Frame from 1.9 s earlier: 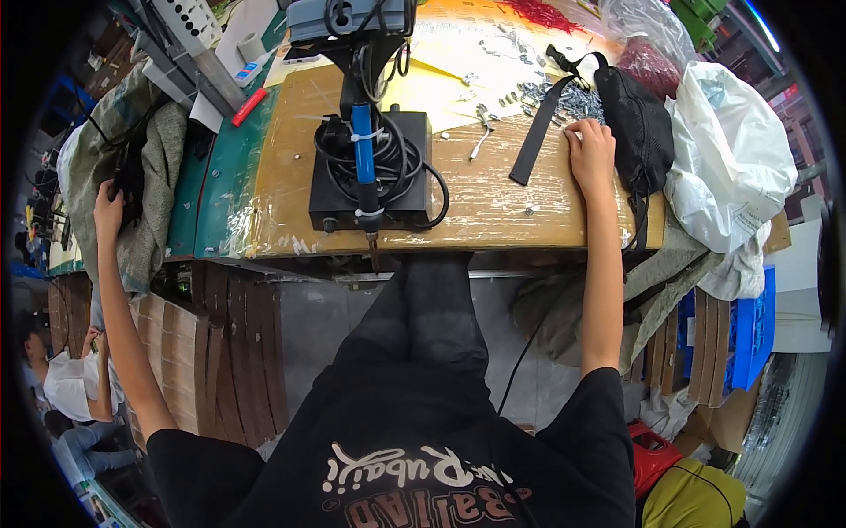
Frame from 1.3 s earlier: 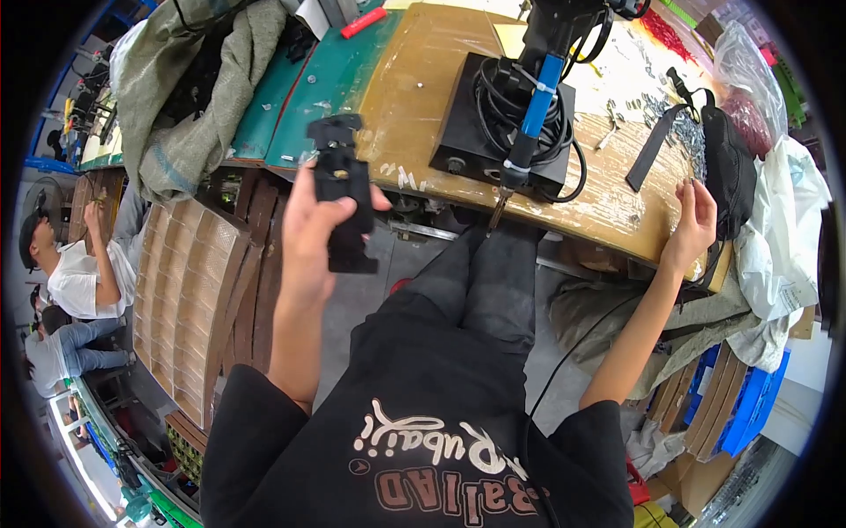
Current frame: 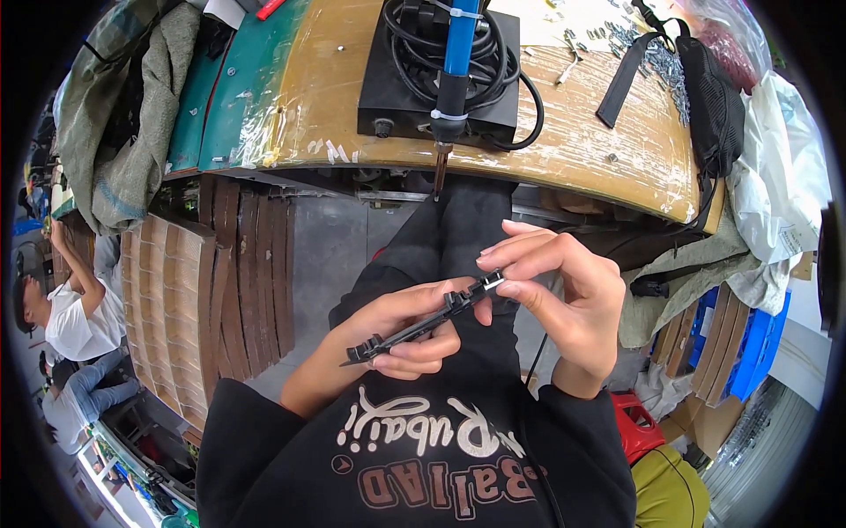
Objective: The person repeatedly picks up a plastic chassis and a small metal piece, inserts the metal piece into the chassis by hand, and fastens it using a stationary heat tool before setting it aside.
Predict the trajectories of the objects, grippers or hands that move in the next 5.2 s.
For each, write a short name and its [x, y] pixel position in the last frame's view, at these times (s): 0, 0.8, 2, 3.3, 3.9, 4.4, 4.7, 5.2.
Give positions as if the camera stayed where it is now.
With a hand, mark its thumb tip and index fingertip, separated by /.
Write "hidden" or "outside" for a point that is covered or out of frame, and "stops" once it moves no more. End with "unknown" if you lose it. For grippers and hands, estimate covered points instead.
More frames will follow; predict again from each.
black plastic chassis: [423, 323] [444, 311] [430, 276] [429, 267] [425, 273] [435, 274] [535, 249] [652, 287]
small metal piece: [493, 281] [461, 240] [435, 202] [435, 193] [434, 203] hidden hidden hidden
left hand: [437, 276]/[485, 322] [467, 289]/[471, 267] [446, 244]/[440, 225] [447, 238]/[441, 216] [445, 247]/[438, 225] [456, 253]/[444, 224] [419, 254]/[417, 236] [419, 243]/[420, 234]
right hand: [506, 282]/[515, 272] [486, 250]/[486, 235] [449, 307]/[455, 281] [448, 298]/[453, 275] [442, 305]/[450, 282] [451, 306]/[460, 283] [528, 278]/[549, 268] [669, 301]/[679, 308]

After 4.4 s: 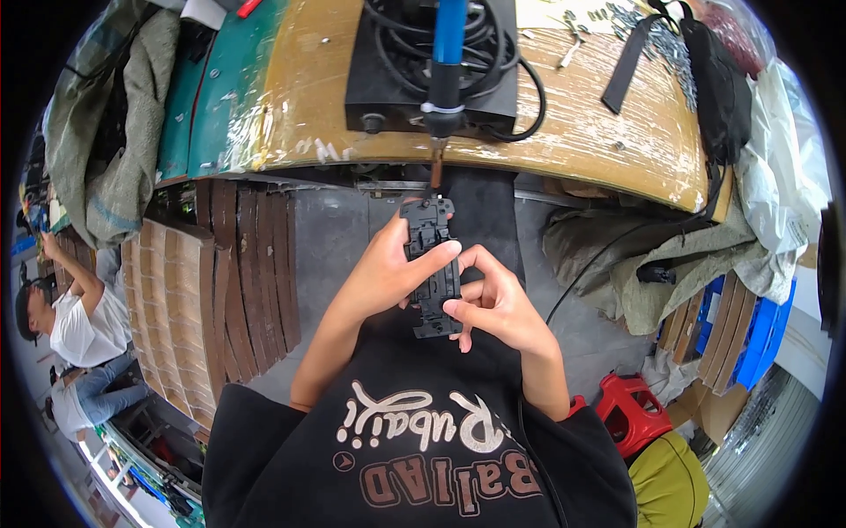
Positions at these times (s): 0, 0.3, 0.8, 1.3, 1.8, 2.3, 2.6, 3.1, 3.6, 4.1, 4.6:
black plastic chassis: [432, 268] [535, 237] [656, 270] [656, 270] hidden hidden hidden hidden hidden hidden hidden
black plastic chassis: hidden hidden hidden hidden hidden hidden hidden [127, 113] [95, 158] [388, 281] [405, 260]
small metal piece: hidden hidden hidden hidden hidden hidden hidden hidden [657, 113] [548, 239] [511, 275]
green woven sack: [648, 267] [648, 267] [648, 267] [638, 263] [660, 286] [630, 263] stops
left hand: [451, 249]/[438, 218] [414, 249]/[411, 230] [413, 237]/[415, 228] [410, 236]/[413, 232] [418, 234]/[422, 233] [383, 224]/[391, 223] [192, 185]/[212, 171] [142, 115]/[117, 120] [78, 147]/[85, 134] [359, 261]/[459, 242] [413, 249]/[448, 225]
right hand: [448, 304]/[457, 279] [529, 271]/[550, 259] [673, 284]/[684, 291] [632, 319]/[619, 312] [664, 405]/[665, 399] [717, 256]/[725, 254] [667, 75]/[670, 57] [655, 79]/[662, 81] [658, 118]/[661, 107] [549, 241]/[559, 232] [513, 283]/[529, 272]

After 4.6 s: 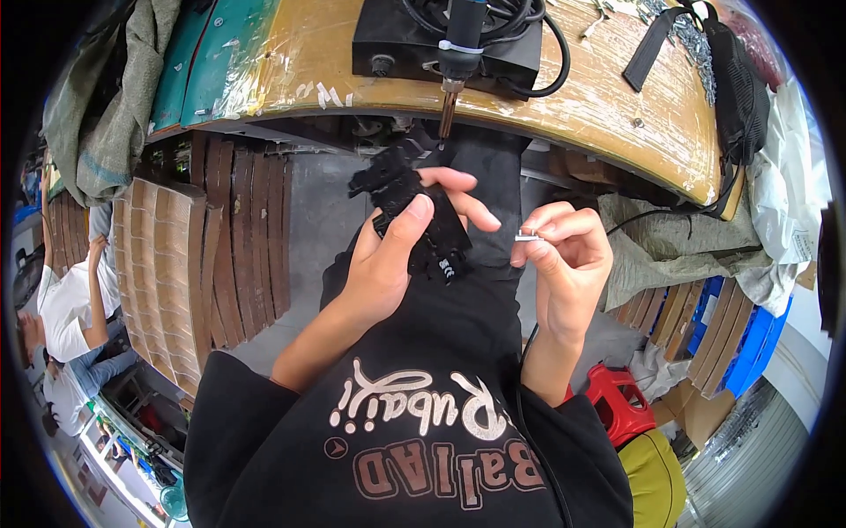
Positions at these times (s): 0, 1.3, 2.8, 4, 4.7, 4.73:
black plastic chassis: [412, 209] [199, 27] outside outside stops
small metal piece: [526, 238] [566, 200] [557, 170] [562, 177] [575, 192] [571, 191]
left hand: [423, 196]/[462, 177] [203, 14]/[190, 6] outside [134, 24]/[130, 26] unknown
right hand: [527, 247]/[545, 236] [569, 200]/[578, 201] [554, 174]/[564, 175] [564, 178]/[572, 181] [581, 196]/[587, 194] [578, 195]/[585, 194]

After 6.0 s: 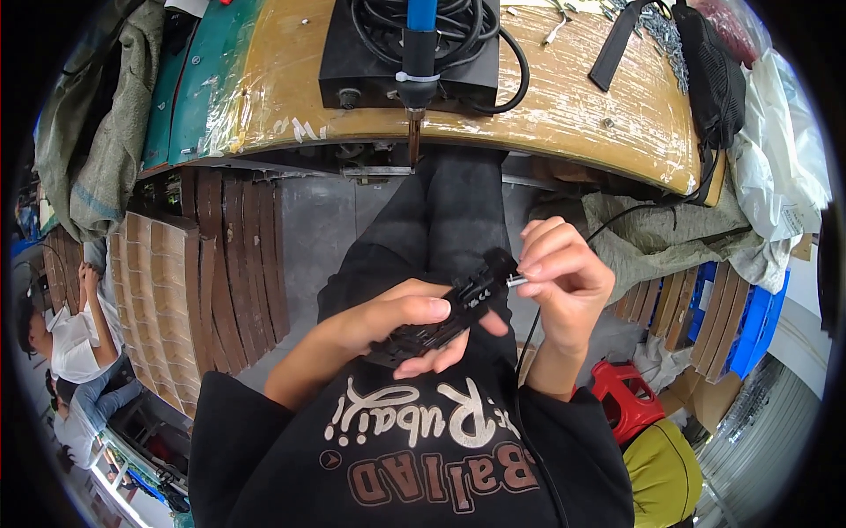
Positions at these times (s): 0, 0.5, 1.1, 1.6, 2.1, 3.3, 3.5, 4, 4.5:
black plastic chassis: [447, 312] [436, 314] [436, 307] [436, 300] [437, 302] [410, 251] [413, 254] [407, 251] [406, 248]
small metal piece: [516, 280] [493, 275] [486, 268] [485, 259] [490, 258] [417, 174] [420, 175] [414, 173] hidden
left hand: [449, 299]/[490, 311] [443, 312]/[480, 329] [449, 308]/[473, 317] [450, 306]/[466, 313] [452, 299]/[470, 311] [421, 236]/[420, 197] [425, 239]/[422, 197] [421, 235]/[417, 194] [421, 235]/[417, 192]
right hand: [508, 292]/[529, 276] [496, 280]/[504, 265] [492, 270]/[499, 260] [487, 266]/[498, 256] [489, 266]/[491, 248] [438, 283]/[447, 253] [439, 287]/[444, 258] [433, 285]/[440, 257] [431, 282]/[439, 254]

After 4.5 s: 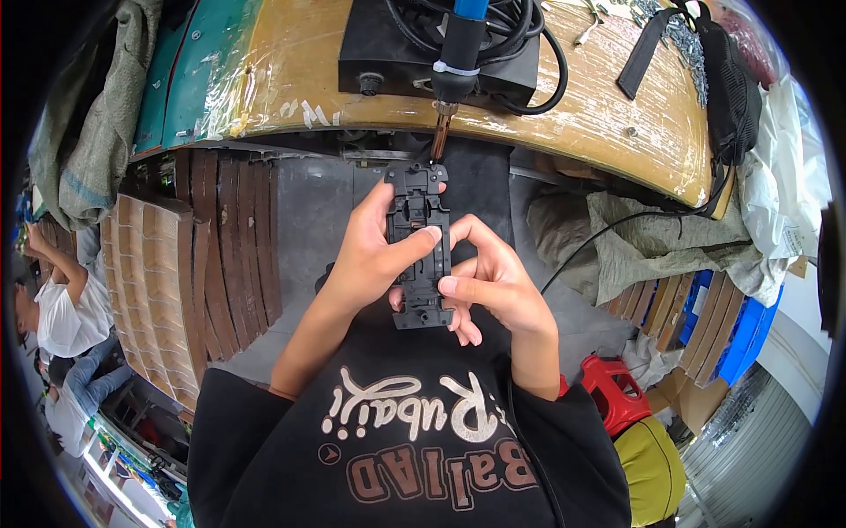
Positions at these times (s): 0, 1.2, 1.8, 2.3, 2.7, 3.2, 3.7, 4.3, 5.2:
black plastic chassis: [419, 246] [416, 237] [417, 238] [427, 238] [637, 253] [685, 288] hidden hidden hidden
left hand: [436, 233]/[432, 185] [433, 222]/[430, 176] [432, 225]/[430, 177] [441, 225]/[438, 181] [356, 189]/[366, 180] [353, 181]/[361, 177] [334, 172]/[342, 169] [240, 175]/[249, 167] [102, 75]/[96, 74]
right hand: [445, 284]/[453, 253] [445, 275]/[451, 245] [443, 277]/[449, 246] [449, 276]/[457, 248] [613, 273]/[637, 271] [680, 281]/[681, 290] [672, 281]/[684, 286] [706, 132]/[712, 124] [686, 95]/[690, 93]

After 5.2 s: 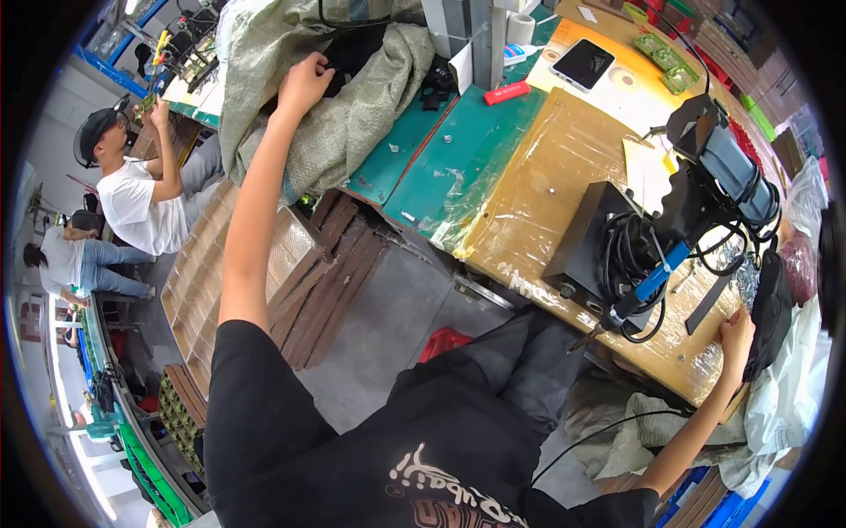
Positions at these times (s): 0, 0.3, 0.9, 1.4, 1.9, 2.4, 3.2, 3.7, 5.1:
black plastic chassis: hidden [347, 63] [347, 49] [445, 242] [585, 406] [584, 409] [576, 417] [536, 437] [531, 394]
small metal piece: hidden hidden [730, 331] [721, 359] [618, 400] [606, 405] [600, 408] [581, 425] [563, 349]
left hand: [330, 72]/[322, 63] [351, 73]/[339, 49] [343, 40]/[332, 37] [439, 188]/[438, 163] [585, 401]/[596, 378] [581, 409]/[601, 391] [577, 416]/[599, 403] [562, 407]/[567, 403] [546, 368]/[553, 347]
right hand: [732, 324]/[736, 322] [728, 329]/[732, 329] [734, 332]/[736, 330] [721, 366]/[724, 362] [618, 409]/[632, 402] [605, 412]/[618, 405] [596, 412]/[611, 408] [579, 426]/[587, 414] [548, 405]/[549, 404]

